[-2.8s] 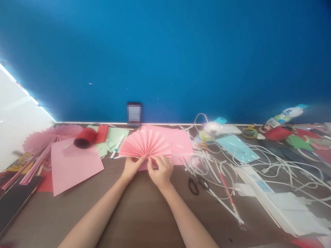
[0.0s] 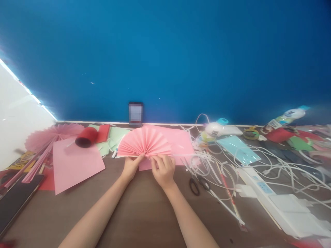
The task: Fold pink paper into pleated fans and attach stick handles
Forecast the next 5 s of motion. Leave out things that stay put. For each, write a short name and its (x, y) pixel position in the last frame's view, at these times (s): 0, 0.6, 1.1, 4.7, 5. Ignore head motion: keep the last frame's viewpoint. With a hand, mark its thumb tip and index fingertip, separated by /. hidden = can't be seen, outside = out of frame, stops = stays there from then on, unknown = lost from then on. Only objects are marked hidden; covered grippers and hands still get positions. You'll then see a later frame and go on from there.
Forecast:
thin wooden stick: hidden hidden hidden (169, 161) (161, 165)
right hand: (154, 158)/(153, 157) (151, 159)/(151, 157) (194, 152)/(190, 148) (178, 163)/(173, 164) (164, 171)/(159, 168)

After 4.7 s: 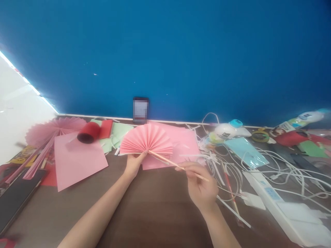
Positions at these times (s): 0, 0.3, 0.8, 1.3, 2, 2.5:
thin wooden stick: (178, 166) (171, 171) (167, 177) (181, 178) (182, 177) (174, 180)
right hand: (189, 169)/(183, 170) (174, 178)/(169, 175) (173, 185)/(166, 185) (182, 186)/(180, 180) (190, 186)/(184, 180) (176, 189)/(171, 184)

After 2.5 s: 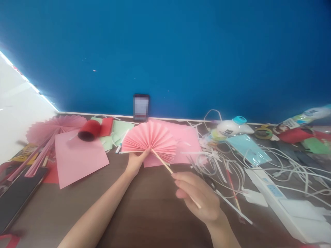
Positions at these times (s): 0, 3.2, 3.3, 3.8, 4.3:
thin wooden stick: (176, 178) (187, 169) (186, 171) (180, 168) (181, 170)
left hand: (149, 149)/(144, 142) (142, 144)/(138, 137) (142, 144)/(138, 137) (146, 145)/(142, 138) (146, 146)/(143, 140)
right hand: (178, 186)/(173, 182) (203, 181)/(195, 174) (201, 181)/(193, 175) (193, 178)/(186, 172) (195, 177)/(187, 174)

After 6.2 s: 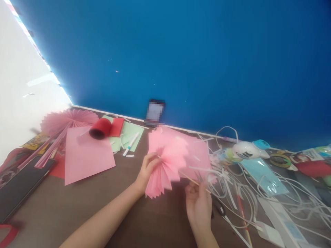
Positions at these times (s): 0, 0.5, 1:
pink pleated paper fan: (165, 165) (147, 140) (159, 149)
thin wooden stick: (189, 178) (199, 192) hidden
left hand: (160, 168)/(162, 159) (148, 150)/(143, 148) (155, 153)/(151, 142)
right hand: (203, 181)/(195, 183) (217, 209)/(205, 199) (192, 181)/(198, 171)

